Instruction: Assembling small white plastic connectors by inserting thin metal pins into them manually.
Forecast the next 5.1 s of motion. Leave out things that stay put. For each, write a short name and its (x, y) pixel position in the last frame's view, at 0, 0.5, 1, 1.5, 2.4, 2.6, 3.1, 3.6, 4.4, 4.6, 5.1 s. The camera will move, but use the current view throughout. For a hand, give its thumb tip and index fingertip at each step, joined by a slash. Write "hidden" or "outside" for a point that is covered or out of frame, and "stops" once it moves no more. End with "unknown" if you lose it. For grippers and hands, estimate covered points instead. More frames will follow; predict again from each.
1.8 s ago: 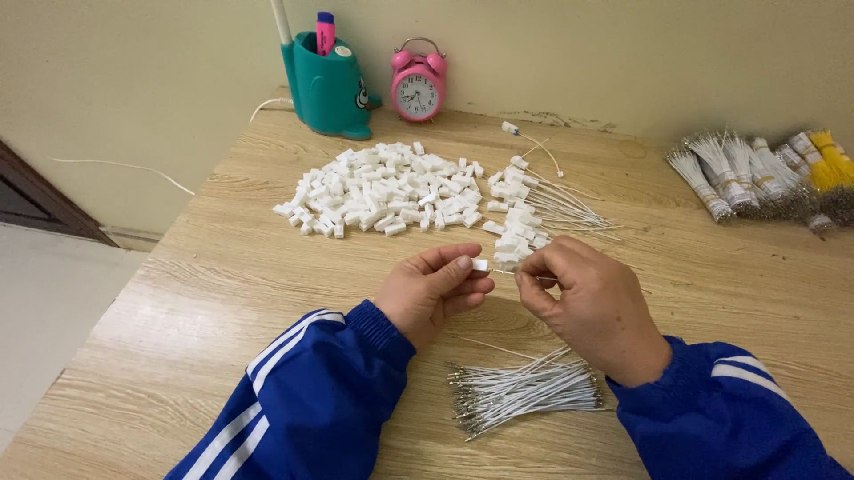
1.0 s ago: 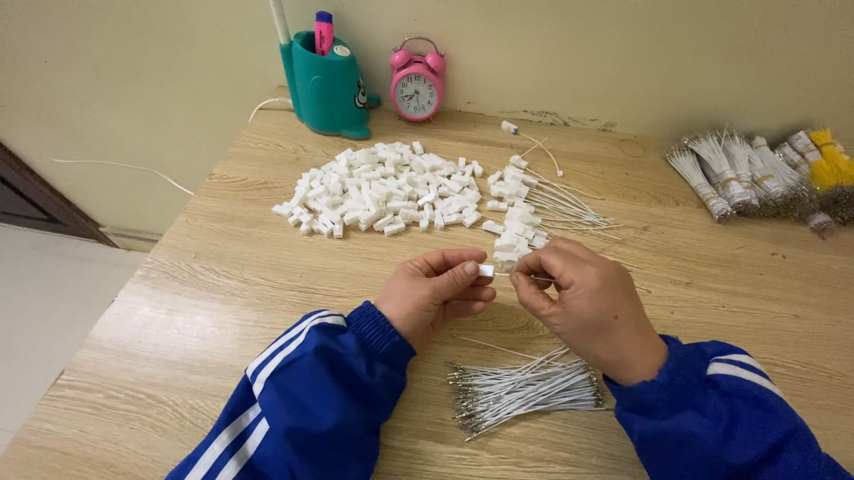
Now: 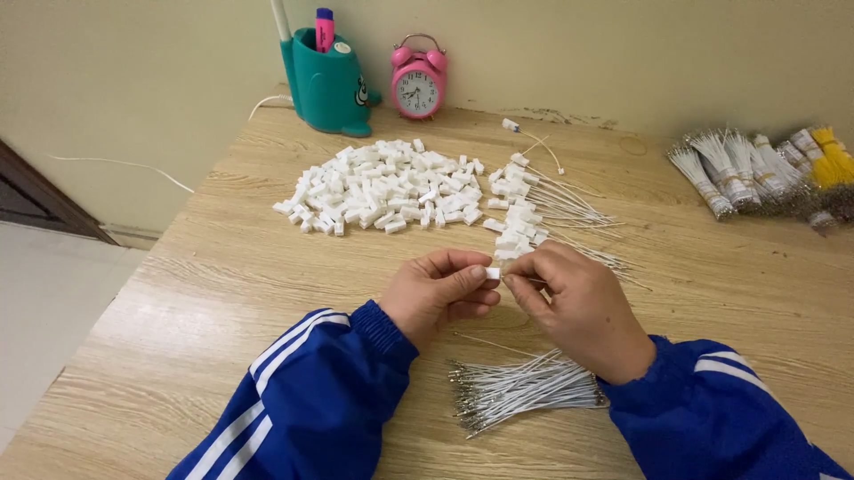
white plastic connector: (491, 273) (492, 277) (540, 237) hidden hidden hidden hidden hidden hidden hidden hidden
thin white wire with metal pin: (538, 281) (538, 286) (587, 246) hidden hidden hidden hidden hidden hidden hidden hidden
thin white wire with metal pin: (514, 351) (514, 351) (514, 351) (514, 351) (557, 267) stops
left hand: (484, 271)/(487, 261) (484, 274)/(487, 266) (410, 236)/(409, 212) (409, 243)/(403, 235) (482, 267)/(480, 251) (491, 276)/(486, 246) (484, 271)/(475, 242) (485, 270)/(479, 244) stops
right hand: (511, 275)/(511, 280) (508, 277)/(510, 283) (562, 242)/(561, 234) (511, 293)/(510, 285) (533, 258)/(533, 259) (526, 260)/(523, 257) (532, 261)/(528, 265) (530, 264)/(529, 275) stops

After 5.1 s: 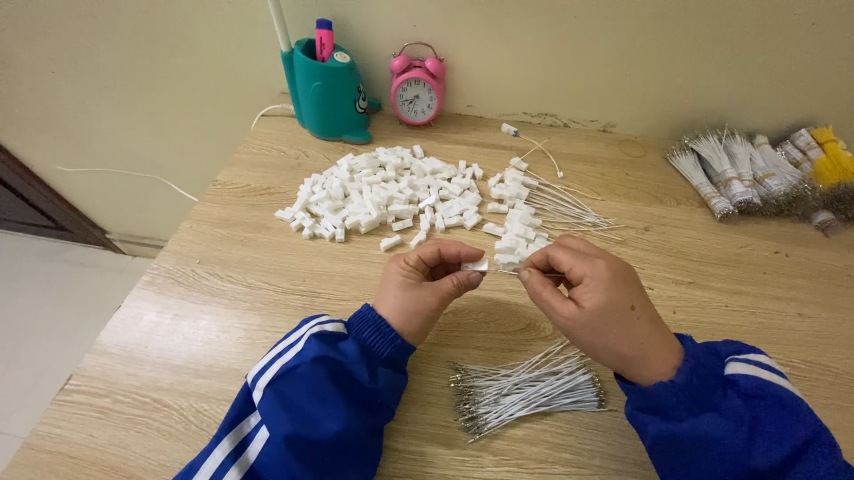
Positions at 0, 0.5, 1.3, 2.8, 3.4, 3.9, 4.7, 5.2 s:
white plastic connector: (475, 267) (480, 268) (484, 277) (536, 241) hidden hidden hidden hidden
thin white wire with metal pin: (554, 276) (552, 277) (547, 282) (587, 251) hidden hidden hidden hidden
white plastic connector: hidden hidden hidden hidden (448, 259) (462, 267) stops
left hand: (483, 276)/(477, 252) (491, 280)/(479, 241) (495, 286)/(481, 253) (398, 247)/(391, 233) (441, 262)/(454, 248) (459, 276)/(471, 259) stops
right hand: (527, 267)/(527, 281) (525, 270)/(527, 284) (518, 276)/(521, 289) (561, 245)/(563, 241) (505, 335)/(506, 326) (476, 361)/(491, 359) (516, 388)/(523, 372) (502, 370)/(507, 366)

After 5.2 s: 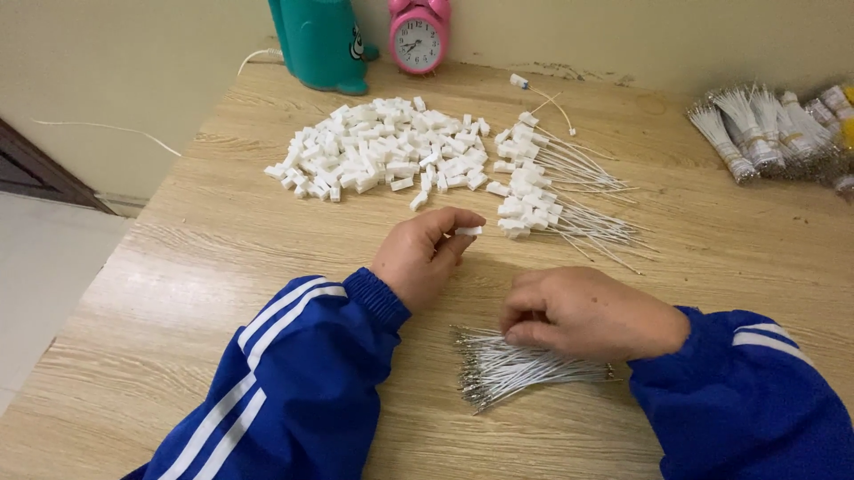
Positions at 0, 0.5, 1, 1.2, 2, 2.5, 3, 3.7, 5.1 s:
white plastic connector: (468, 231) (480, 237) (484, 230) (484, 230) (485, 234) (487, 236) (489, 238) (492, 242) hidden
thin white wire with metal pin: (527, 337) (563, 246) (566, 238) (569, 237) (569, 239) (567, 237) (557, 244) (551, 248) hidden
left hand: (465, 238)/(478, 224) (484, 249)/(489, 225) (483, 239)/(488, 210) (482, 241)/(488, 218) (487, 244)/(487, 222) (490, 248)/(486, 223) (495, 250)/(489, 227) (496, 252)/(493, 231) (427, 208)/(437, 187)
right hand: (506, 336)/(512, 332) (536, 246)/(528, 253) (538, 240)/(534, 232) (542, 239)/(538, 232) (539, 236)/(537, 238) (536, 234)/(540, 241) (527, 244)/(527, 250) (523, 243)/(518, 246) (506, 342)/(514, 332)

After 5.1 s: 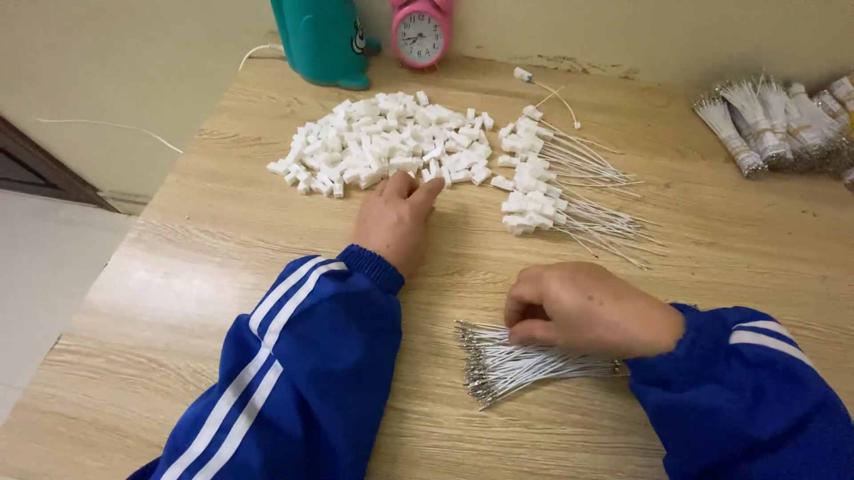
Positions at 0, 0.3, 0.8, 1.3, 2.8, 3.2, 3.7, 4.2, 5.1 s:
white plastic connector: hidden hidden (466, 208) (474, 214) (493, 221) (495, 222) (499, 225) (499, 226) (549, 203)
thin white wire with metal pin: hidden hidden (542, 258) (566, 241) (574, 231) (575, 233) (574, 232) (564, 233) (600, 209)
left hand: (429, 203)/(439, 182) (445, 202)/(461, 187) (464, 211)/(469, 185) (474, 215)/(482, 196) (482, 218)/(488, 211) (483, 222)/(487, 213) (489, 227)/(491, 216) (489, 226)/(489, 217) (418, 195)/(423, 167)
right hand: (510, 337)/(517, 327) (504, 331)/(520, 324) (525, 256)/(520, 254) (540, 240)/(530, 240) (543, 230)/(542, 231) (540, 228)/(539, 230) (541, 225)/(540, 226) (536, 229)/(529, 229) (572, 204)/(576, 195)

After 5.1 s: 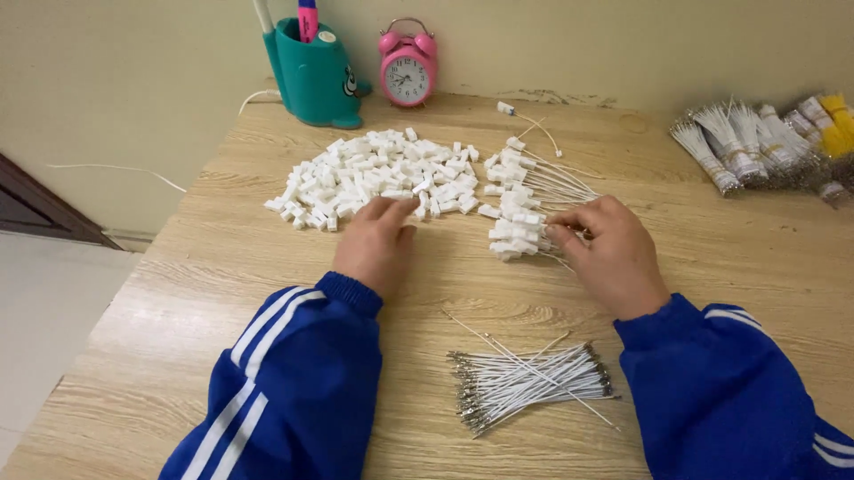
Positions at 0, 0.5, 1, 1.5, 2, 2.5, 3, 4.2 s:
white plastic connector: (532, 231) (526, 257) (520, 286) stops
thin white wire with metal pin: (582, 235) (576, 259) (570, 286) stops
white plastic connector: hidden hidden hidden hidden (481, 253) (483, 256) (482, 254) (492, 268)
thin white wire with metal pin: (534, 368) (534, 368) (527, 369) (558, 274) (556, 256) (553, 257) (553, 255) (544, 267)
left hand: (410, 226)/(414, 200) (430, 228)/(422, 228) (413, 234)/(406, 216) (426, 219)/(429, 200) (473, 259)/(481, 243) (478, 263)/(482, 244) (475, 261)/(480, 243) (481, 271)/(487, 255)
right hand: (555, 231)/(559, 222) (508, 301)/(513, 300) (505, 351)/(525, 360) (524, 281)/(519, 281) (527, 253)/(522, 257) (525, 257)/(527, 259) (525, 255)/(529, 258) (516, 265)/(520, 269)

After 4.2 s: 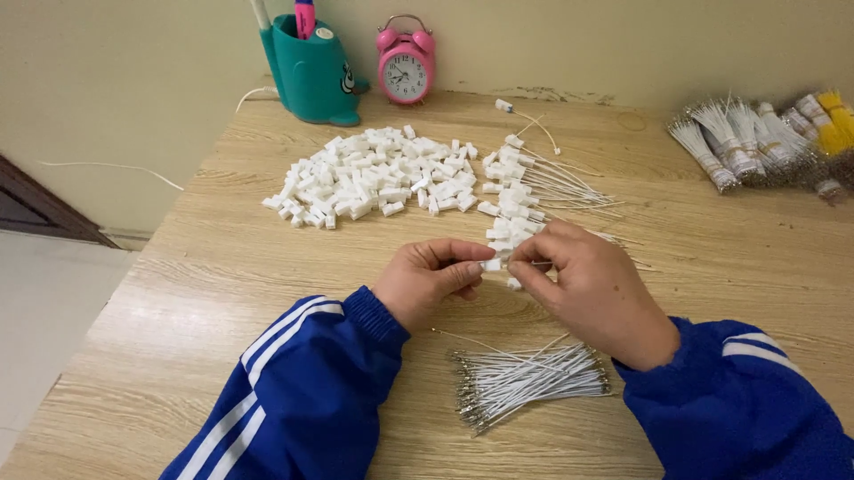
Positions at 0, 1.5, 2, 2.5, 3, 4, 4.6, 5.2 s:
white plastic connector: (490, 265) (527, 240) hidden hidden hidden hidden hidden hidden
thin white wire with metal pin: (542, 264) (575, 245) hidden hidden hidden hidden hidden hidden
thin white wire with metal pin: (504, 352) (504, 352) (504, 352) (488, 350) (506, 323) (551, 266) (535, 268) (534, 266)
left hand: (479, 269)/(485, 253) (442, 228)/(445, 211) (441, 242)/(436, 241) (430, 243)/(426, 232) (466, 257)/(467, 255) (459, 258)/(465, 248) (470, 273)/(462, 249) (473, 276)/(465, 253)
right hand: (514, 263)/(517, 266) (548, 244)/(548, 236) (507, 331)/(516, 328) (468, 343)/(483, 344) (487, 315)/(492, 311) (509, 264)/(502, 263) stops

